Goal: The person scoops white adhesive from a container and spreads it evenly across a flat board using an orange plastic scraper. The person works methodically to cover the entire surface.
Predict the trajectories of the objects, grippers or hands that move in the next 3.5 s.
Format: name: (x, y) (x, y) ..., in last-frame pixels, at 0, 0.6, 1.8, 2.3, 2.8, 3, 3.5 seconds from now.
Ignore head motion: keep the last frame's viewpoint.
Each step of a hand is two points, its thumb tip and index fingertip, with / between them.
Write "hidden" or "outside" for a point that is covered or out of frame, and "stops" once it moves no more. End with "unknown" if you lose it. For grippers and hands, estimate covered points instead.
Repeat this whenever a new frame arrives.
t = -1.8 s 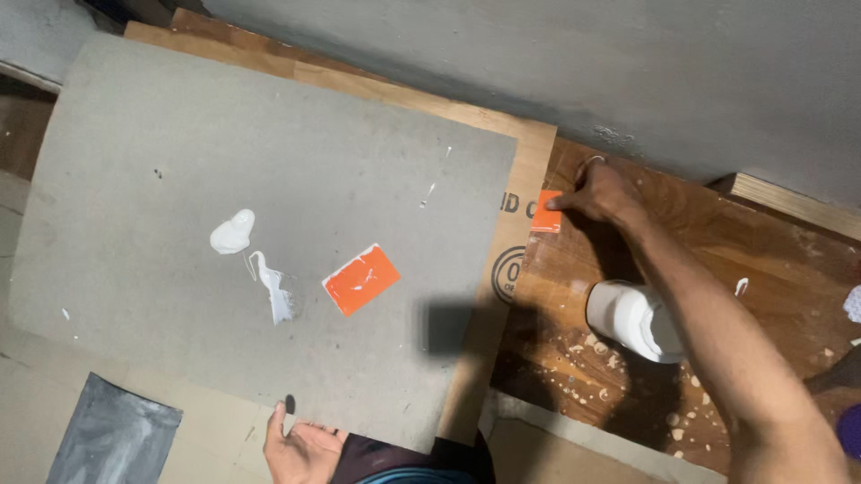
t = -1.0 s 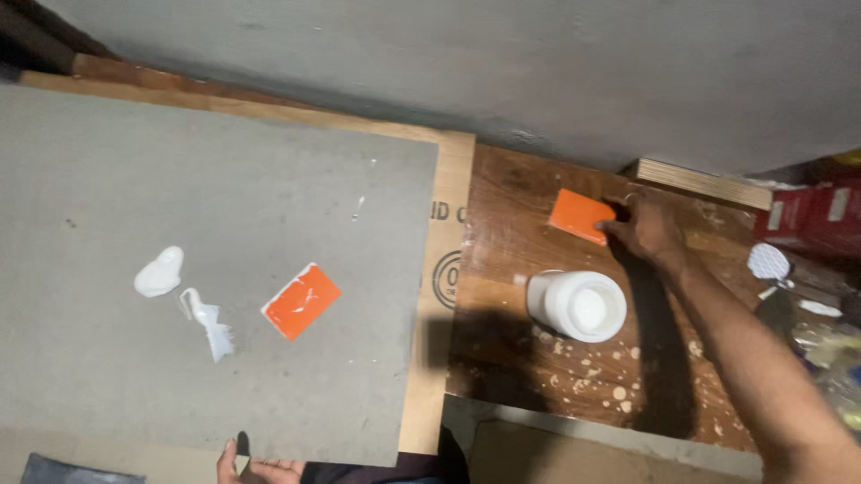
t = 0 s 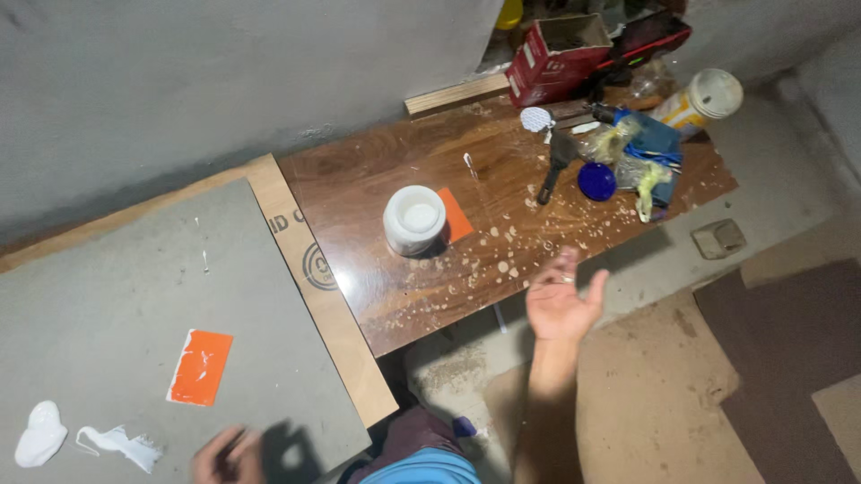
black-handled metal putty knife: (556, 164) (556, 164) (644, 285) (663, 302) (671, 293) (667, 290) (654, 285)
right hand: (605, 270)/(576, 252) outside outside outside outside outside outside

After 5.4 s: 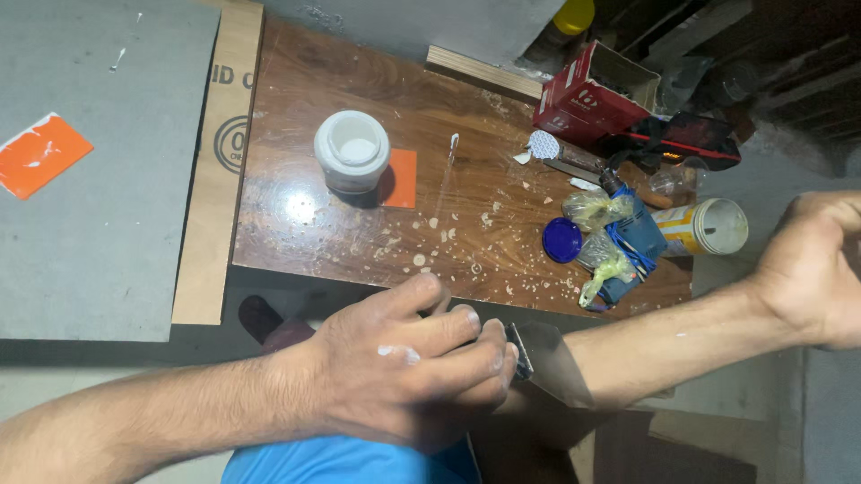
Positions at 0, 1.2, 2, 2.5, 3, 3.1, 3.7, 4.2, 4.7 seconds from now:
glue-smeared orange plastic scraper: (40, 155) (40, 155) (40, 155) (40, 155) (40, 155) (40, 155) (40, 155) (40, 155) (18, 139)
black-handled metal putty knife: (527, 358) (534, 289) (518, 273) (451, 238) (433, 253) (431, 238) stops
left hand: (479, 390)/(496, 355) (480, 299)/(488, 273) (472, 291)/(459, 276) (395, 262)/(403, 234) (408, 269)/(402, 247) (411, 265)/(407, 242) (443, 275)/(427, 238) (188, 238)/(167, 223) (69, 207)/(66, 198)

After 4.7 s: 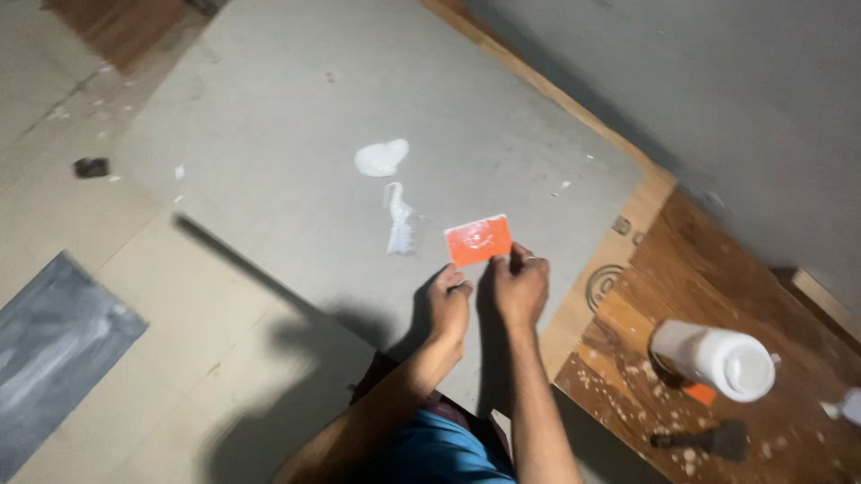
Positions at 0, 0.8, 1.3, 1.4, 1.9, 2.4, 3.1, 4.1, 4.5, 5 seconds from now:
glue-smeared orange plastic scraper: (479, 239) (510, 270) (508, 270) (504, 269) (508, 276) (506, 272) stops
black-handled metal putty knife: (705, 440) (705, 440) (705, 440) (712, 437) (611, 427) (534, 332) (534, 315) (540, 298) (538, 296) (533, 294)
left hand: (463, 289)/(452, 270) (466, 282)/(470, 279) (477, 279)/(473, 278) (473, 279)/(469, 277) (472, 283)/(467, 280) (478, 279)/(480, 281) (479, 281)/(481, 283) (477, 282)/(480, 285) (479, 284)/(482, 284) (484, 285)/(483, 287)
right hand: (501, 259)/(516, 248) (514, 295)/(518, 298) (677, 418)/(707, 449) (678, 431)/(699, 460) (613, 450)/(609, 432) (541, 354)/(551, 323) (542, 335)/(549, 303) (560, 312)/(547, 279) (554, 314)/(548, 280) (569, 302)/(542, 278)

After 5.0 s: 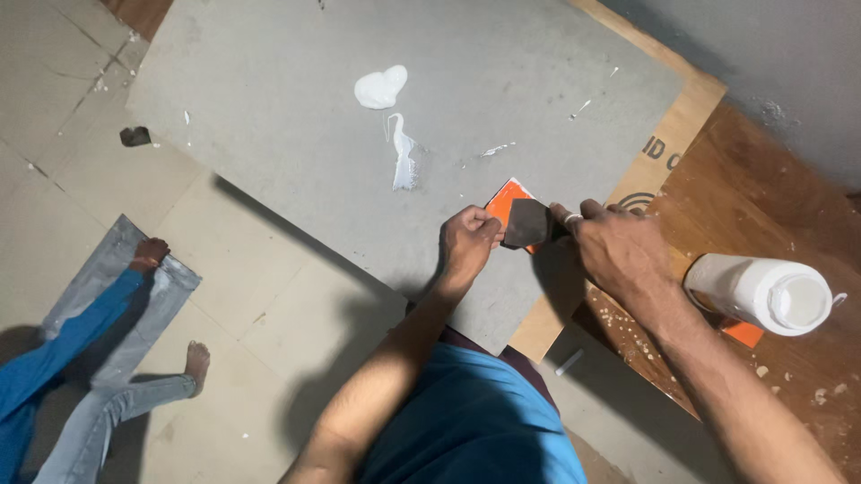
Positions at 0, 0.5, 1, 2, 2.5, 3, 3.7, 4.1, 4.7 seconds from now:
glue-smeared orange plastic scraper: (511, 204) (516, 207) (514, 210) (520, 208) (515, 208) (536, 242) (505, 233) (511, 205) (515, 182)
black-handled metal putty knife: (545, 225) (545, 236) (557, 334) (633, 357) (725, 389) stops
left hand: (496, 220)/(496, 223) (495, 220)/(495, 223) (494, 216)/(493, 218) (488, 212)/(489, 213) (490, 213)/(489, 215) (510, 248)/(511, 250) (498, 218)/(495, 228) (478, 208)/(480, 215) (238, 99)/(226, 87)
right hand: (583, 230)/(554, 206) (568, 241)/(571, 238) (570, 348)/(574, 313) (639, 385)/(655, 369) (799, 449)/(812, 427) (706, 358)/(673, 341) (551, 289)/(563, 267) (527, 221)/(538, 194) (518, 184)/(526, 173)

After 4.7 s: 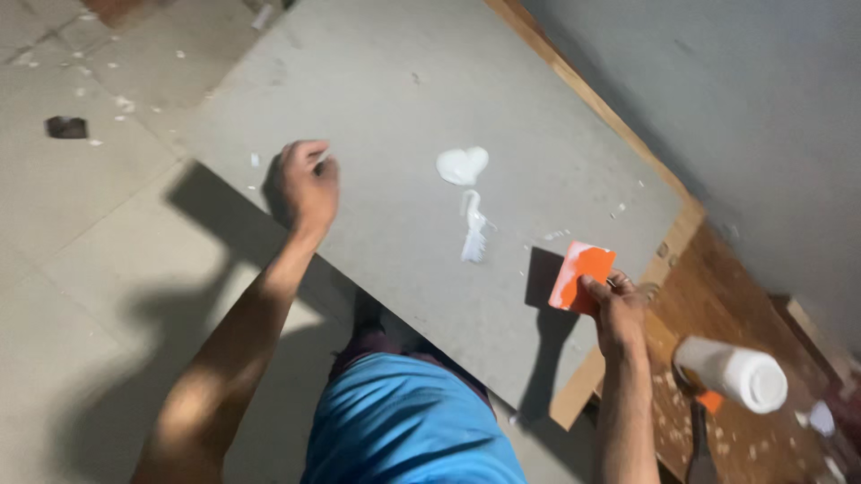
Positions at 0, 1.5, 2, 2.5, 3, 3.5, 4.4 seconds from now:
glue-smeared orange plastic scraper: (583, 277) (440, 176) (435, 21) outside outside (441, 1) outside
large grey laminate sheet: (444, 195) (458, 166) (472, 159) (478, 152) (487, 171) (484, 169) (476, 152)
left hand: (333, 162)/(325, 149) (354, 87)/(346, 42) (338, 82)/(332, 26) (346, 66)/(314, 12) (358, 77)/(334, 71) (351, 72)/(328, 64) (344, 69)/(331, 19)
right hand: (588, 280)/(593, 271) (451, 178)/(446, 173) (448, 16)/(448, 26) outside outside outside/(452, 9) outside

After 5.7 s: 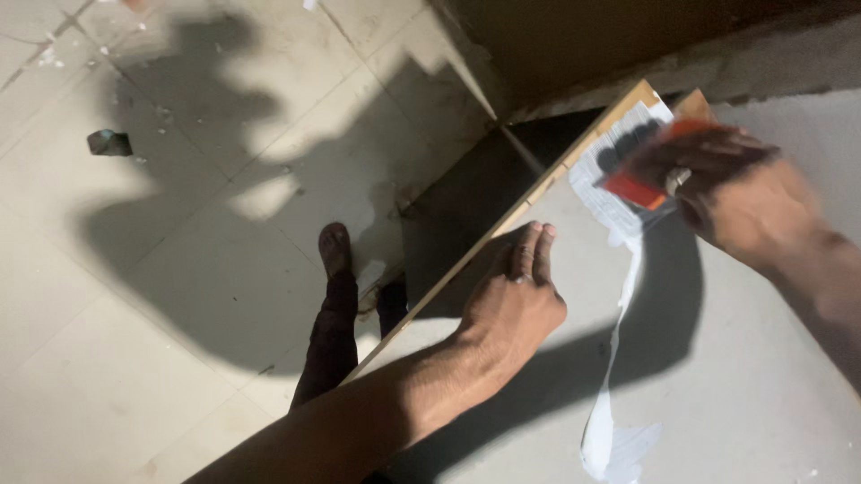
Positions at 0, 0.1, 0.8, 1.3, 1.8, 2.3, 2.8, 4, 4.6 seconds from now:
glue-smeared orange plastic scraper: (648, 168) (644, 158) (665, 206) (674, 135) (709, 174) (696, 276) (672, 216) (619, 309) (539, 273)
large grey laminate sheet: (619, 350) (611, 353) (608, 380) (599, 383) (599, 375) (595, 369) (603, 364) (594, 410) (583, 412)
left hand: (496, 301)/(518, 276) (494, 299)/(515, 278) (498, 286)/(514, 257) (486, 305)/(506, 269) (491, 299)/(508, 271) (486, 302)/(506, 266) (483, 296)/(505, 269) (447, 323)/(466, 255) (455, 315)/(442, 295)
right hand: (667, 171)/(641, 142) (672, 189)/(658, 169) (699, 238)/(692, 217) (735, 150)/(733, 135) (739, 170)/(738, 158) (731, 295)/(710, 265) (689, 234)/(689, 212) (615, 331)/(617, 338) (561, 289)/(558, 275)

